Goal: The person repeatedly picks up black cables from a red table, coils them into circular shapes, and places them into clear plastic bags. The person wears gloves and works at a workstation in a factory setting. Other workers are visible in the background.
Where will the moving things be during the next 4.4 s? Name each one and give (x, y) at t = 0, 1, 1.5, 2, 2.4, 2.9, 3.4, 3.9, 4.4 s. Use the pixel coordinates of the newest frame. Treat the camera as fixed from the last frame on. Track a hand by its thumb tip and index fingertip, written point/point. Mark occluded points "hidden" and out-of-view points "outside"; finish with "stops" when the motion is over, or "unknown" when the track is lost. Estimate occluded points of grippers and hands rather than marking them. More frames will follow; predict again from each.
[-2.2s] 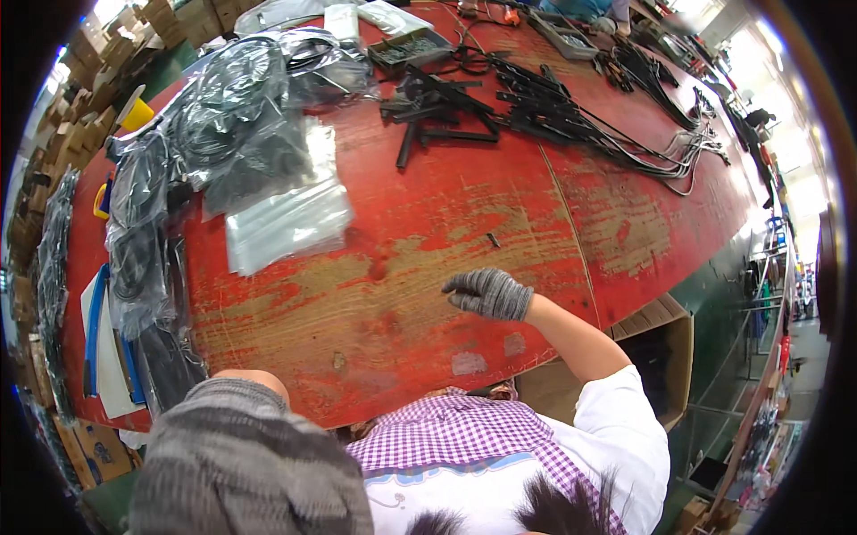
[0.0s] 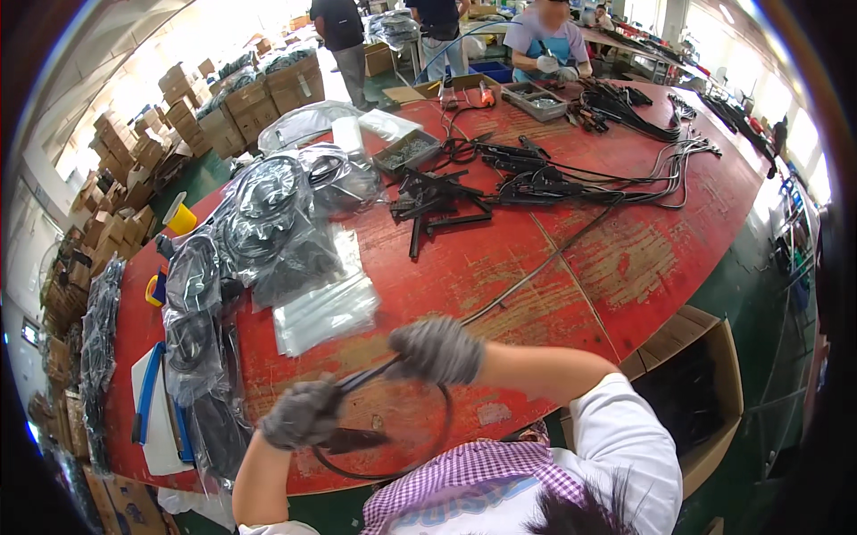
black cable with electrode holder: (395, 421) (346, 361) (385, 366) (396, 392) (402, 393) (409, 416) (410, 417) (411, 411) (416, 413)
black wire brush hammer: (458, 221) (458, 221) (458, 221) (458, 221) (458, 221) (451, 223) (414, 373) (413, 407) (413, 407)
left hand: (274, 383)/(278, 389) (295, 319)/(311, 344) (428, 401)/(407, 397) (398, 408)/(380, 395) (395, 384)/(370, 361) (390, 409)/(353, 392) (393, 414)/(351, 393) (391, 415)/(353, 390) (400, 355)/(395, 349)
right hand: (398, 366)/(409, 359) (389, 281)/(401, 295) (411, 290)/(392, 312) (426, 365)/(417, 346) (415, 358)/(404, 339) (470, 242)/(465, 224) (442, 376)/(440, 388) (500, 304)/(507, 297) (543, 382)/(547, 376)

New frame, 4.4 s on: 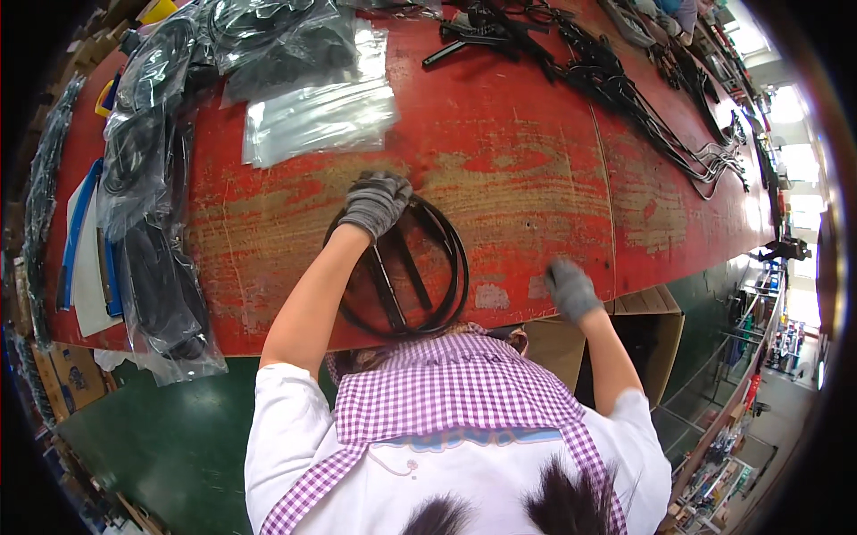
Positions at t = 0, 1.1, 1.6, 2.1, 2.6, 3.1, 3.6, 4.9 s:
black cable with electrode holder: (399, 267) (393, 267) (393, 267) (393, 267) (393, 267) (393, 267) (369, 272) (416, 259)
black wire brush hammer: (410, 265) (410, 265) (410, 265) (410, 265) (410, 265) (410, 265) (388, 285) (431, 271)
clear plastic bag: (319, 120) (315, 119) (314, 126) (332, 130) (328, 133) (390, 165) (372, 193) (414, 268)
left hand: (405, 191)/(399, 182) (329, 147)/(328, 151) (314, 161)/(323, 177) (307, 184)/(299, 186) (296, 163)/(293, 159) (322, 225)/(332, 193) (306, 273)/(303, 272) (313, 373)/(325, 362)
right hand: (547, 282)/(551, 277) (324, 116)/(332, 114) (333, 169)/(339, 142) (356, 125)/(355, 124) (365, 162)/(353, 155) (457, 225)/(440, 211) (433, 273)/(415, 259) (543, 262)/(518, 248)

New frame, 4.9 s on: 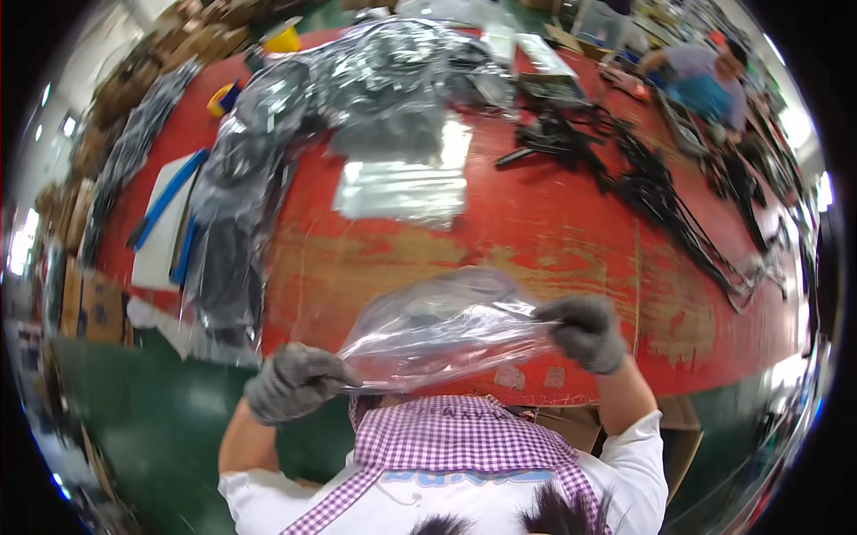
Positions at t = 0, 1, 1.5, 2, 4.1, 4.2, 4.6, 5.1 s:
black cable with electrode holder: (449, 321) (225, 281) stops
black cable with electrode holder: hidden hidden (657, 210) (662, 221) (385, 274) (403, 245) (459, 249) (440, 311)
clear plastic bag: (446, 330) (225, 289) stops
left hand: (341, 384)/(354, 378) (380, 287)/(381, 284) (440, 325)/(441, 319) (412, 330)/(411, 322) (389, 226)/(400, 202) (422, 217)/(424, 200) (490, 295)/(494, 267) (456, 337)/(447, 306)
right hand: (549, 340)/(529, 324) (490, 288)/(488, 282) (630, 202)/(636, 197) (643, 211)/(653, 202) (448, 310)/(459, 297) (421, 221)/(443, 205) (533, 211)/(493, 227) (474, 295)/(476, 269)

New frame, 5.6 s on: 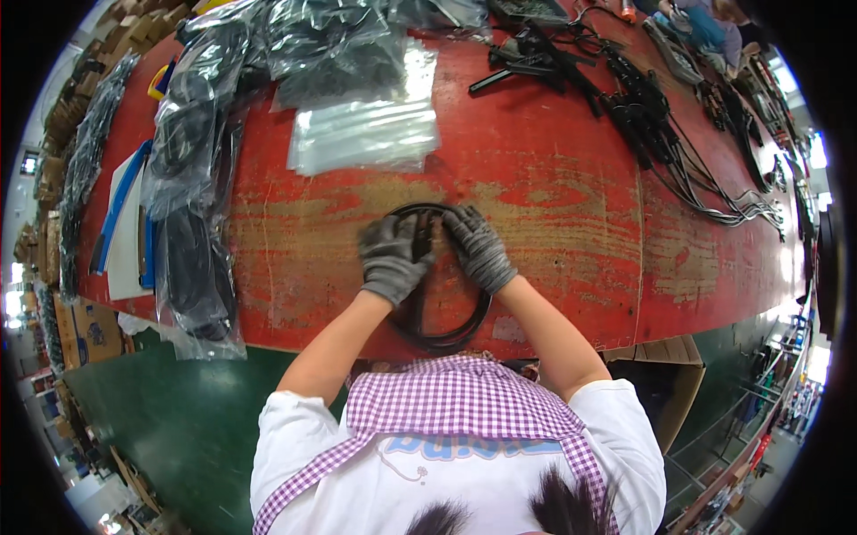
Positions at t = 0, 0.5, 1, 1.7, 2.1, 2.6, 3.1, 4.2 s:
black wire brush hammer: (494, 80) (497, 84) (446, 180) (426, 281) stops
black wire brush hammer: hidden hidden (450, 106) (450, 106) (488, 95) (506, 97) stops
clear plastic bag: (363, 136) (363, 136) (363, 136) (363, 136) (363, 136) (354, 134) (353, 135) (339, 159)
left hand: (426, 254)/(410, 212) (406, 274)/(383, 245) (410, 271)/(386, 239) (405, 278)/(382, 247) (411, 279)/(388, 245) (344, 263)/(345, 258) (361, 160)/(370, 162) (325, 194)/(325, 190)
right hand: (457, 240)/(448, 215) (488, 91)/(507, 95) (460, 211)/(463, 225) (429, 178)/(435, 164) (497, 118)/(490, 107) (381, 139)/(388, 135) (389, 151)/(397, 135) (378, 190)/(359, 182)

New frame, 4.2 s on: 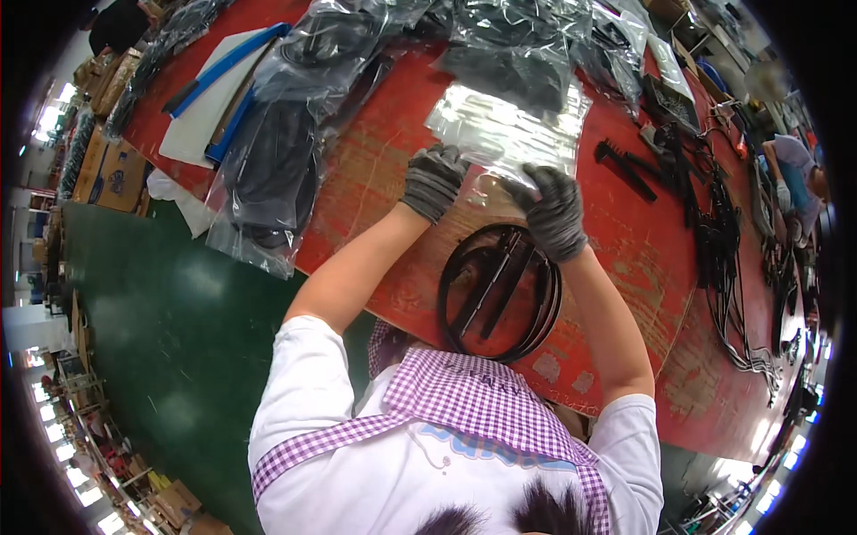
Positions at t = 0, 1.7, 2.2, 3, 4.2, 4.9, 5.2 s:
black cable with electrode holder: (499, 292) (249, 148) (290, 166) stops
black cable with electrode holder: hidden hidden hidden (720, 282) (594, 225) (495, 230) (438, 163)
clear plastic bag: (502, 147) (230, 158) (281, 176) (290, 173) stops
left hand: (453, 168)/(454, 164) (157, 192)/(159, 181) (249, 166)/(251, 160) (521, 276)/(529, 279) (362, 103)/(368, 109) (415, 86)/(411, 132) (399, 64)/(392, 105)
right hand: (520, 193)/(513, 178) (278, 239)/(267, 215) (305, 487)/(303, 469) (693, 248)/(705, 241) (664, 302)/(669, 310) (676, 285)/(678, 284) (624, 301)/(632, 305)

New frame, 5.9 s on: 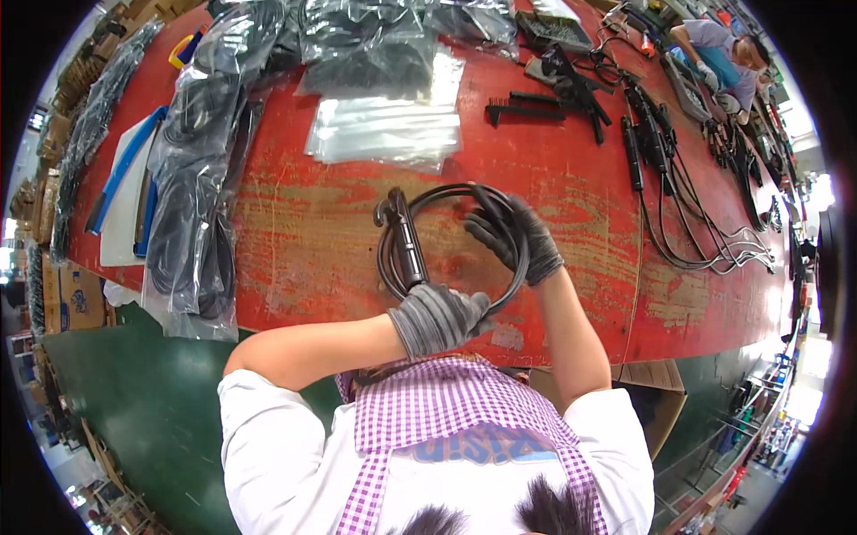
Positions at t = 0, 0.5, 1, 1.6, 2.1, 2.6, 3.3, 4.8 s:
black cable with electrode holder: (450, 249) (437, 267) (434, 278) (431, 276) (435, 282) (424, 281) stops
black wire brush hammer: (525, 112) (525, 112) (525, 112) (454, 252) (433, 289) stops
clear plastic bag: (383, 131) (383, 131) (383, 131) (383, 131) (383, 131) (377, 129) (380, 147) (418, 160)
left hand: (474, 329)/(461, 314) (403, 241)/(375, 215) (412, 277)/(392, 238) (412, 276)/(392, 241) (416, 277)/(398, 243) (354, 246)/(350, 238) (382, 181)/(388, 189) (354, 189)/(369, 155)
right hand: (524, 192)/(485, 206) (473, 243)/(474, 217) (487, 218)/(486, 203) (465, 287)/(465, 283) (448, 187)/(447, 182) (395, 143)/(403, 139) (418, 142)/(430, 144) (479, 195)/(474, 166)

